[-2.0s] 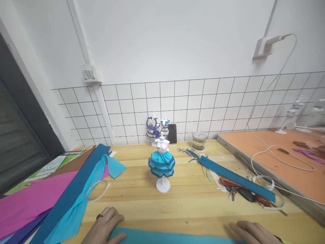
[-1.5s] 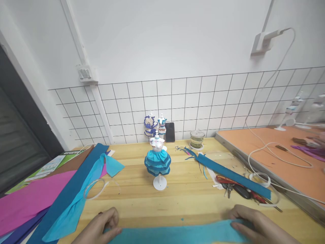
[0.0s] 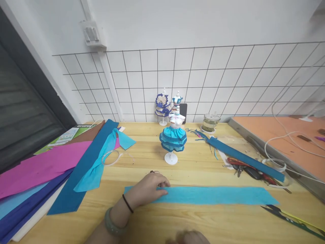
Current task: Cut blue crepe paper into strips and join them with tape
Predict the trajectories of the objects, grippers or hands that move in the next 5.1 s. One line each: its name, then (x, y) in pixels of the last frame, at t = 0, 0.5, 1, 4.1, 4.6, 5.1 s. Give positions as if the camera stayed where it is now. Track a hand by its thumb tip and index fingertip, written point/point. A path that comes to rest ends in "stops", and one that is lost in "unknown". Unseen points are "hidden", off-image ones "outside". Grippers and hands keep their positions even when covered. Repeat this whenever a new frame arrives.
light blue crepe paper strip: (199, 195) (197, 196) (197, 191) hidden (206, 185) (206, 185)
wide dark teal crepe paper sheet: (87, 161) (87, 161) (87, 161) (118, 157) (167, 193) (166, 193)
left hand: (166, 193)/(169, 189) (163, 194)/(171, 184) (160, 189)/(167, 179) (112, 142)/(106, 130) (166, 182)/(161, 175) (106, 170)/(105, 164)

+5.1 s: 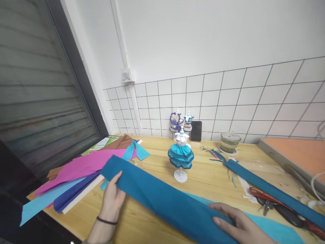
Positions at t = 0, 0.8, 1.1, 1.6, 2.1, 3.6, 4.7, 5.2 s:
wide dark teal crepe paper sheet: (165, 202) (164, 222) (161, 219) (156, 222) (161, 225) (161, 224) (177, 192) (180, 189)
left hand: (124, 173)/(124, 168) (119, 190)/(113, 178) (177, 231)/(178, 211) (188, 236)/(186, 234) (182, 238)/(178, 231) (114, 202)/(115, 203) (136, 173)/(134, 173) (139, 172)/(140, 173)
right hand: (214, 218)/(205, 210) (218, 222)/(208, 211) (219, 233)/(209, 222) outside/(212, 232) outside (219, 232)/(220, 240) (234, 200)/(235, 205) (233, 200)/(230, 204)

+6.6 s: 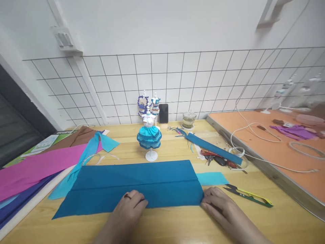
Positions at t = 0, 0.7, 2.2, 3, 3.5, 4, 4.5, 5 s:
left hand: (139, 206)/(147, 207) (148, 207)/(148, 213) (152, 200)/(146, 207) (152, 201)/(143, 207) (152, 202)/(144, 208) stops
right hand: (203, 202)/(204, 213) (201, 198)/(208, 210) (201, 197)/(212, 209) (201, 199)/(210, 209) (202, 200)/(205, 203) (207, 209)/(198, 200) (204, 205)/(198, 199) (204, 203)/(198, 197)

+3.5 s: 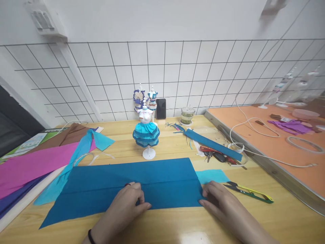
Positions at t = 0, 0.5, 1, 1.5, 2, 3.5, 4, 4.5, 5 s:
left hand: (150, 204)/(142, 211) (150, 205)/(142, 211) (151, 205)/(142, 211) (150, 205)/(141, 211) (150, 205)/(141, 210) (150, 208)/(141, 211) (152, 211)/(154, 201) (171, 229)/(177, 215) (174, 233)/(177, 217)
right hand: (203, 200)/(206, 203) (209, 209)/(199, 200) (206, 205)/(199, 199) (205, 202)/(199, 196) (205, 202)/(199, 197) (196, 212)/(180, 203) (195, 214)/(180, 204) (195, 214)/(182, 202) (176, 236)/(166, 215)

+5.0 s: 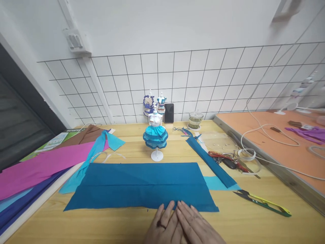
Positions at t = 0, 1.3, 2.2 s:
left hand: (181, 232)/(184, 218) (156, 209)/(162, 201) (154, 207)/(161, 197)
right hand: (183, 235)/(173, 213) (183, 209)/(178, 209) (189, 204)/(187, 207)

